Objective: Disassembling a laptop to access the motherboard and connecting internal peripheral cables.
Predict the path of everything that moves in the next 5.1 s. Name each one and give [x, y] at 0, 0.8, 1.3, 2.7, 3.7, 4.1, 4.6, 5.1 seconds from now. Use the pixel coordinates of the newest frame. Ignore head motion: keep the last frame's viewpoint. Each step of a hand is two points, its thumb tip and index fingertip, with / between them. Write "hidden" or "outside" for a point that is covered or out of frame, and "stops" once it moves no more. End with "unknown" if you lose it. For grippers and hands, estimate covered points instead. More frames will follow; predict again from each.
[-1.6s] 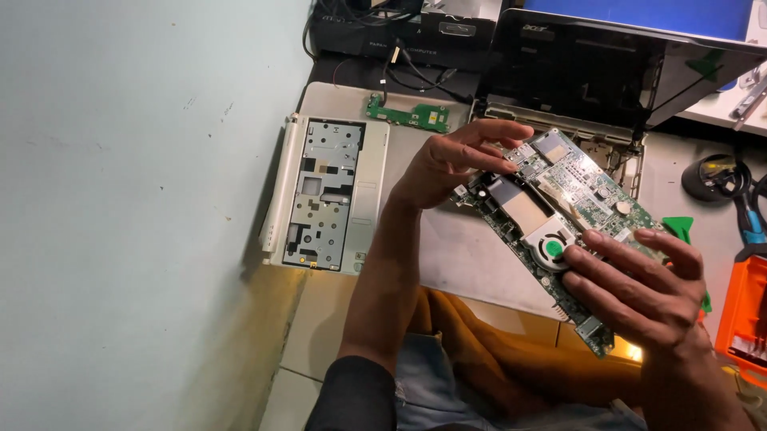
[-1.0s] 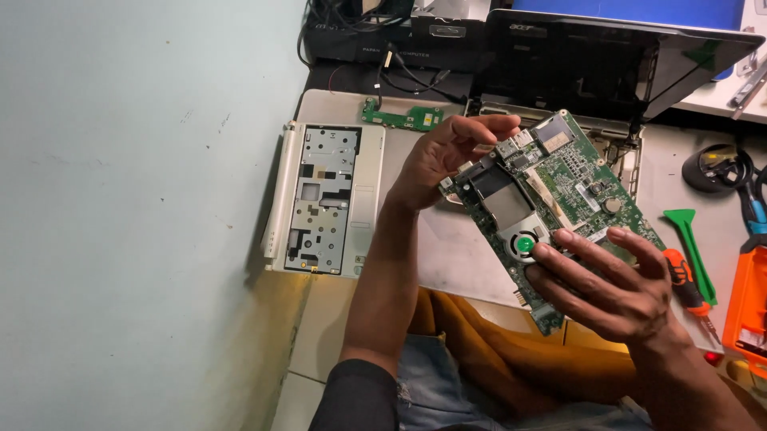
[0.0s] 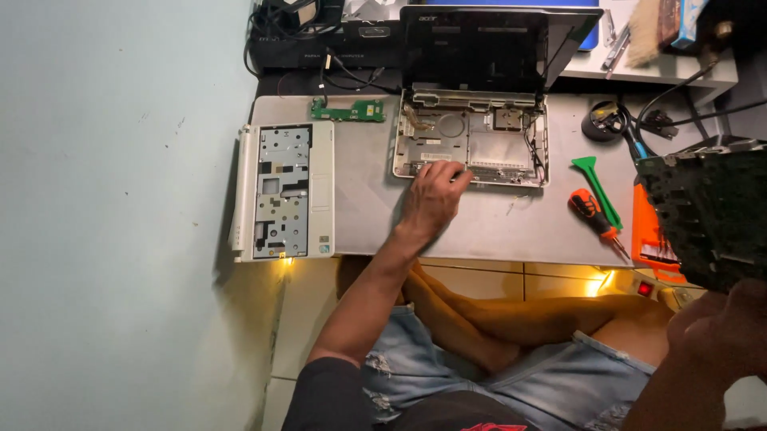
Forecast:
green laptop motherboard: [713, 215] [580, 247] [514, 222] [503, 289] [528, 307] [520, 307] stops
open Acer laptop chassis with screen: [473, 98] [458, 172] [477, 172] stops
left hand: [457, 180]/[469, 172] [457, 269]/[455, 252] [413, 211]/[414, 192] [438, 306]/[436, 281] [459, 370]/[459, 317] [457, 352]/[454, 313] [450, 341]/[454, 310] [452, 343]/[454, 317]
right hand: [747, 290]/[751, 287] [634, 246]/[635, 222] [554, 205]/[549, 201] [540, 294]/[541, 293] [553, 379]/[543, 390] [537, 371]/[527, 387] [527, 366]/[518, 380] [528, 371]/[520, 383]

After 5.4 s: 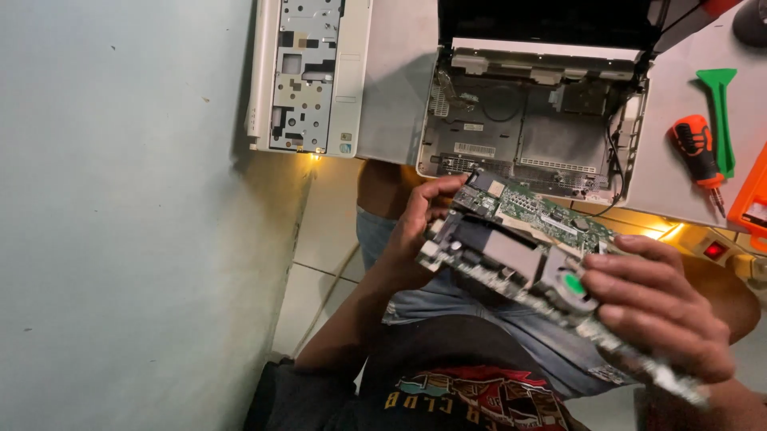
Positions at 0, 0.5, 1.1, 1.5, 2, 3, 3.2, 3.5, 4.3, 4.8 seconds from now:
green laptop motherboard: [545, 261] [560, 200] [544, 194] [538, 173] [558, 119] [571, 127] [571, 126] [567, 120] [570, 119] [579, 118]
left hand: [470, 248]/[463, 186] [464, 234]/[460, 216] [449, 208]/[452, 205] [437, 194]/[445, 187] [434, 102]/[443, 69] [440, 98]/[451, 71] [440, 100]/[452, 73] [448, 81]/[456, 67] [436, 99]/[459, 64] [457, 71]/[455, 71]
right hand: [592, 318]/[601, 313] [616, 201]/[627, 182] [611, 193]/[601, 164] [607, 161]/[596, 136] [626, 108]/[620, 86] [643, 118]/[638, 92] [644, 117]/[638, 98] [640, 112]/[628, 98] [641, 112]/[631, 96] [656, 110]/[646, 99]

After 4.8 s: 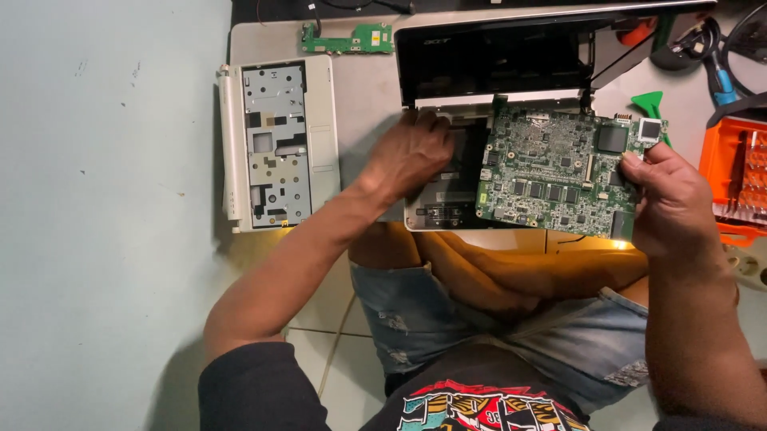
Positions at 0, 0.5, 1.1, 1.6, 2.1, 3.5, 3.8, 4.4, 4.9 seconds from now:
green laptop motherboard: [563, 171] [571, 173] [564, 183] [554, 185] [540, 183] [486, 183] stops
left hand: [439, 140]/[437, 140] [410, 157]/[425, 127] [421, 144]/[419, 139] [426, 143]/[423, 138] [430, 163]/[436, 145] [400, 123]/[395, 99] [397, 119]/[394, 90] [407, 118]/[396, 96] [402, 162]/[397, 141]
right hand: [633, 161]/[620, 150] [647, 162]/[634, 151] [637, 174]/[625, 161] [621, 173]/[606, 153] [608, 173]/[599, 148] [537, 159]/[544, 169] [538, 158]/[546, 164] [541, 155]/[543, 157] [538, 155]/[549, 164]

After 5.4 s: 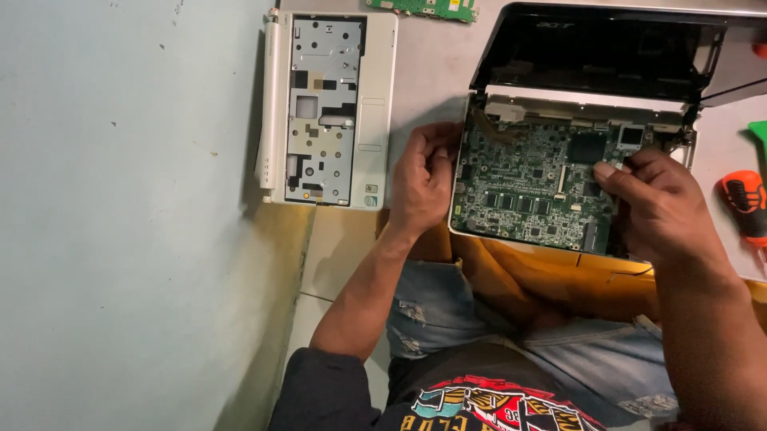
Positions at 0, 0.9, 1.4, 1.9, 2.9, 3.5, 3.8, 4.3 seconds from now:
green laptop motherboard: [542, 187] [538, 181] [534, 179] [529, 180] stops
left hand: [441, 158]/[451, 128] [465, 159]/[458, 132] [468, 158]/[468, 138] [486, 136]/[502, 121] [477, 143]/[504, 129] [487, 146]/[506, 128] stops
right hand: [611, 169]/[624, 175] [596, 167]/[592, 169] [588, 159]/[588, 162] [584, 160]/[586, 165] [581, 163]/[584, 169] [580, 163]/[578, 164] stops

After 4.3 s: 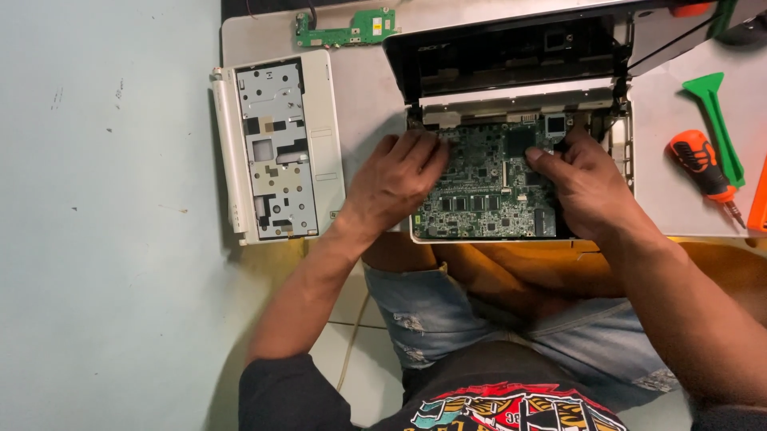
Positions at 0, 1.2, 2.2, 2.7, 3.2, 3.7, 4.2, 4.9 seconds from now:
green laptop motherboard: [489, 181] [487, 180] [486, 180] [486, 178] [487, 178] [485, 178] [475, 172] [463, 177]
left hand: [433, 156]/[443, 139] [445, 150]/[434, 147] [437, 143]/[436, 139] [432, 139]/[436, 138] [433, 140]/[434, 135] [489, 242]/[461, 179] [486, 244]/[452, 186] [481, 245]/[448, 188]
right hand: [535, 153]/[538, 155] [535, 152]/[536, 150] [530, 152]/[537, 155] [525, 153]/[540, 153] [525, 152]/[545, 152] [522, 149]/[531, 139] [535, 142]/[530, 147] [532, 145]/[527, 148]

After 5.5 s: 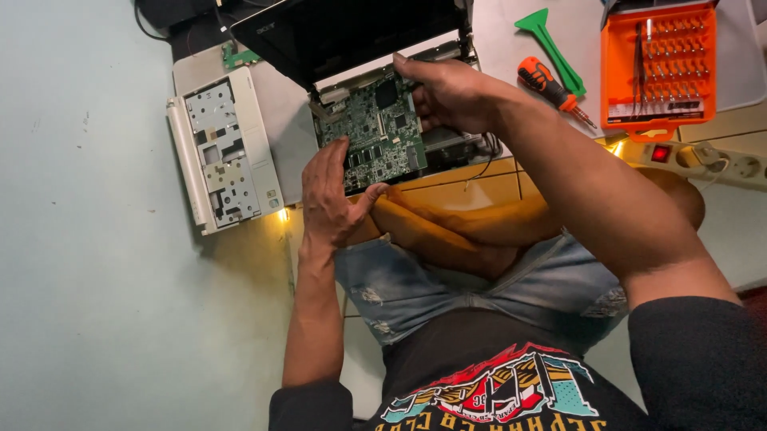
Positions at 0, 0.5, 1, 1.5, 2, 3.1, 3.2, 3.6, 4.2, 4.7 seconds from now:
small green circuit board with cable: [242, 57] [242, 57] [242, 57] [242, 57] [242, 57] [171, 21] [124, 33] [306, 211] [399, 291] [452, 272]
left hand: [387, 185]/[346, 142] [391, 189]/[347, 140] [393, 184]/[349, 137] [371, 201]/[324, 175] [285, 118]/[255, 90] [178, 28]/[165, 9] [142, 42]/[125, 26] [318, 228]/[320, 196] [417, 297]/[409, 276] [400, 365]/[393, 336]
right hand: [397, 61]/[404, 99] [402, 91]/[414, 100] [400, 92]/[415, 99] [404, 95]/[404, 108] [506, 261]/[491, 246] [492, 240]/[483, 234] [491, 240]/[482, 235] [463, 258]/[453, 233] [454, 336]/[465, 299] [483, 303]/[482, 288]

